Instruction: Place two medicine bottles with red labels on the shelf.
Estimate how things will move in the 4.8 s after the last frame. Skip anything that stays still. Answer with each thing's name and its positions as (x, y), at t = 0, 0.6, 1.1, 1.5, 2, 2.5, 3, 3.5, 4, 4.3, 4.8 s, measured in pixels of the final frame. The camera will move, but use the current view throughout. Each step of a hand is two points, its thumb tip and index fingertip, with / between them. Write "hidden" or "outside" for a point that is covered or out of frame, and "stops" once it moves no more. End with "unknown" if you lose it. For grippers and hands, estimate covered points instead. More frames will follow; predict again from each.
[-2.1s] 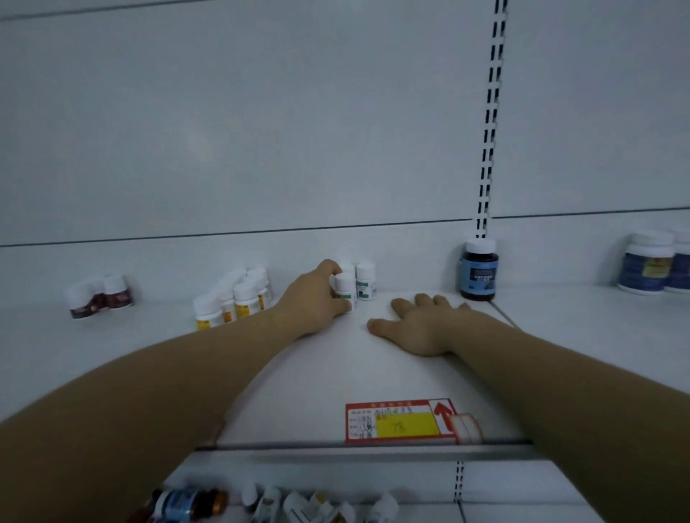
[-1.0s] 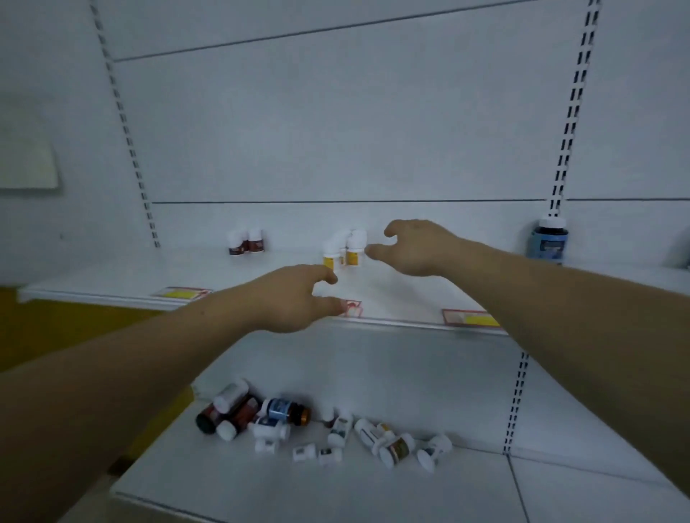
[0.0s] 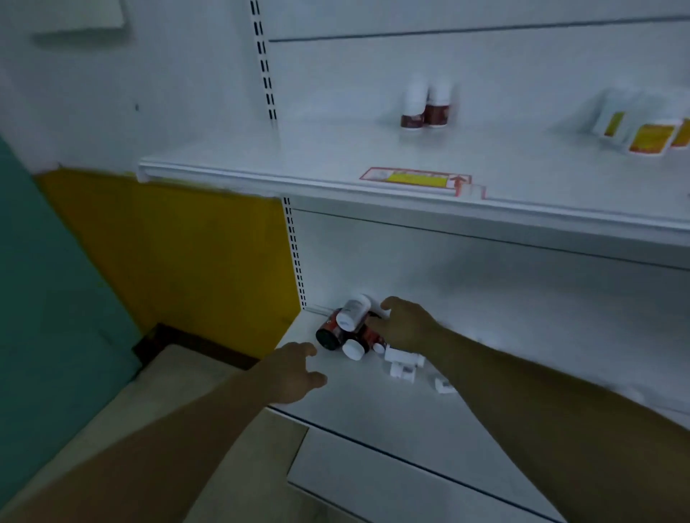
red Fe bottle with white cap: (330, 332) (331, 320) (307, 316) (234, 335) (300, 444) hidden hidden hidden hidden hidden hidden
white jar with grey-white label: (354, 313) (350, 305) (343, 310) (314, 351) outside hidden hidden hidden hidden hidden hidden
left hand: (328, 373)/(315, 345) (340, 337)/(335, 320) (307, 332)/(302, 313) (228, 375)/(259, 323) outside/(360, 328) unknown
right hand: (366, 318)/(380, 313) (335, 306)/(354, 305) (346, 318)/(341, 311) (316, 355)/(307, 337) outside/(575, 405) unknown

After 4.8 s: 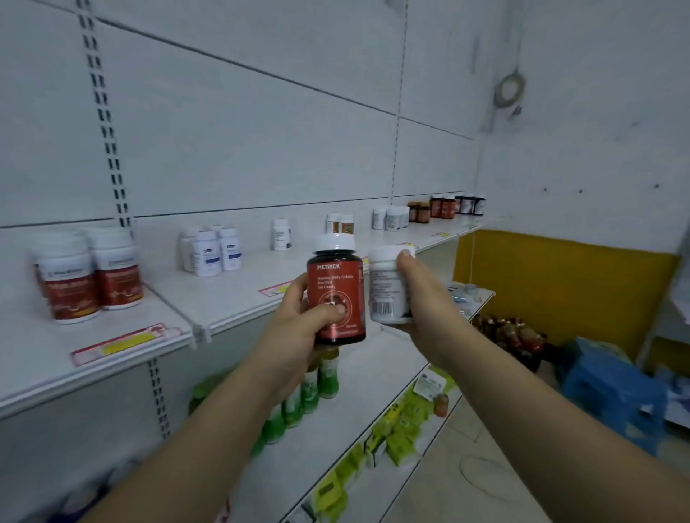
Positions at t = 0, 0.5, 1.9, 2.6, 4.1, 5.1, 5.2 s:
red Fe bottle with white cap: (335, 291) (407, 235) (409, 223) (466, 205) (452, 207) stops
white jar with grey-white label: (391, 285) (441, 241) (388, 226) (377, 224) stops
left hand: (343, 310)/(326, 272) (412, 245)/(400, 227) (418, 227)/(405, 216) (476, 210)/(461, 200) (453, 211)/(448, 191) stops
right hand: (395, 252)/(380, 262) (444, 219)/(438, 225) (405, 219)/(403, 214) (469, 215)/(461, 207) (461, 217)/(451, 216) stops

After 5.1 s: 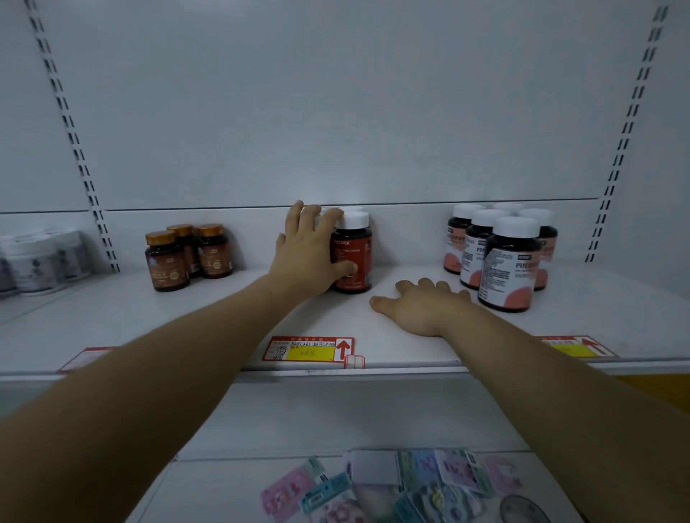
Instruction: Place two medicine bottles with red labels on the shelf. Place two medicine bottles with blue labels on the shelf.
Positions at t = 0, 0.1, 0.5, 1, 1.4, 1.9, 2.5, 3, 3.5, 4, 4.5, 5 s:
left hand: (354, 262)/(335, 206) (356, 261)/(337, 206) (304, 269)/(283, 211) outside outside outside outside outside outside outside outside outside
right hand: (371, 298)/(399, 282) (371, 298)/(401, 282) (365, 271)/(396, 247) outside/(18, 205) outside outside outside outside outside outside outside outside

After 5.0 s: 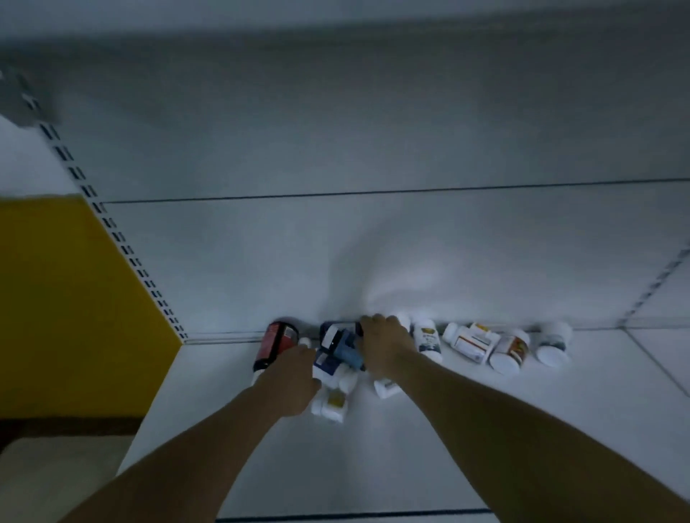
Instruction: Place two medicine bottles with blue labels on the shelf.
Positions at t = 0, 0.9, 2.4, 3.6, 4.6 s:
white bottle with blue and yellow label: (333, 371) (402, 397) hidden outside hidden
dark bottle with light blue label: (346, 346) (581, 441) hidden outside outside
left hand: (322, 374)/(322, 355) (415, 408)/(417, 346) unknown
right hand: (356, 343)/(362, 324) (525, 448)/(540, 370) unknown

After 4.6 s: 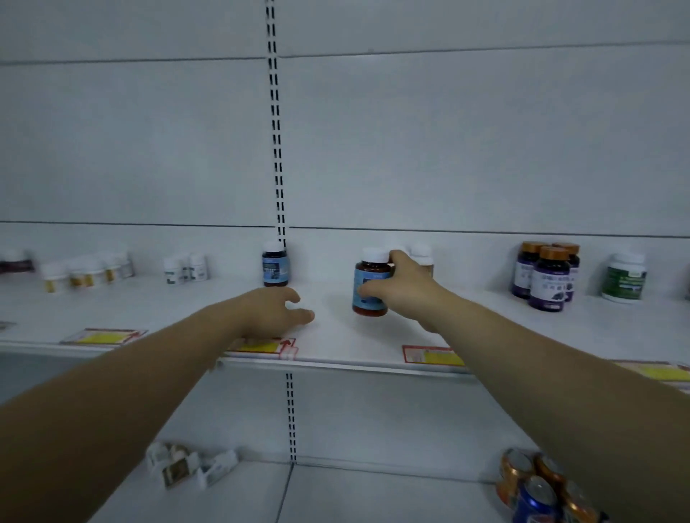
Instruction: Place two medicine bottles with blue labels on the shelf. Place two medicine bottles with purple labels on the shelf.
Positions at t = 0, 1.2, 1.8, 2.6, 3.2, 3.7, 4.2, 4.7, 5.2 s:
dark bottle with light blue label: (372, 283) (304, 266) (290, 261) hidden hidden hidden hidden hidden (282, 268)
red Fe bottle with white cap: (28, 449) (28, 449) (28, 449) (28, 449) (28, 449) (28, 449) (17, 447) outside outside
purple bottle with orange cap: hidden hidden hidden (81, 444) (81, 444) (81, 444) (70, 448) outside outside
left hand: (315, 310)/(299, 297) (257, 315)/(253, 298) (244, 302)/(239, 286) outside outside outside (1, 463)/(4, 440) outside outside
right hand: (357, 287)/(373, 265) (290, 280)/(313, 261) (268, 273)/(293, 243) outside outside (36, 458)/(68, 436) (68, 452)/(85, 437) outside outside

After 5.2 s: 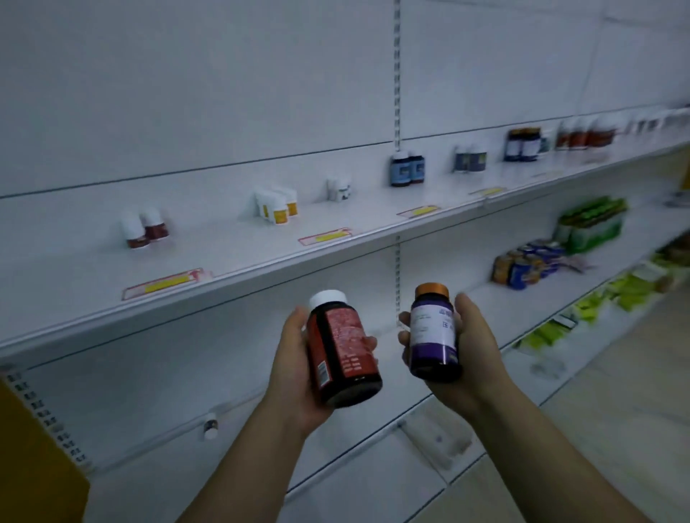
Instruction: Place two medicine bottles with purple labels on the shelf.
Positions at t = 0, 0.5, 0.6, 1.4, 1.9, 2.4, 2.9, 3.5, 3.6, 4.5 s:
red Fe bottle with white cap: (341, 349) (588, 246) (603, 234) (667, 152) outside outside outside outside outside outside
purple bottle with orange cap: (433, 332) outside outside outside outside outside outside outside outside outside
left hand: (315, 308)/(356, 323) (597, 215)/(605, 226) (608, 208)/(615, 216) (659, 137)/(683, 142) outside outside outside outside outside outside
right hand: (444, 293)/(405, 311) outside outside outside outside outside outside outside outside outside

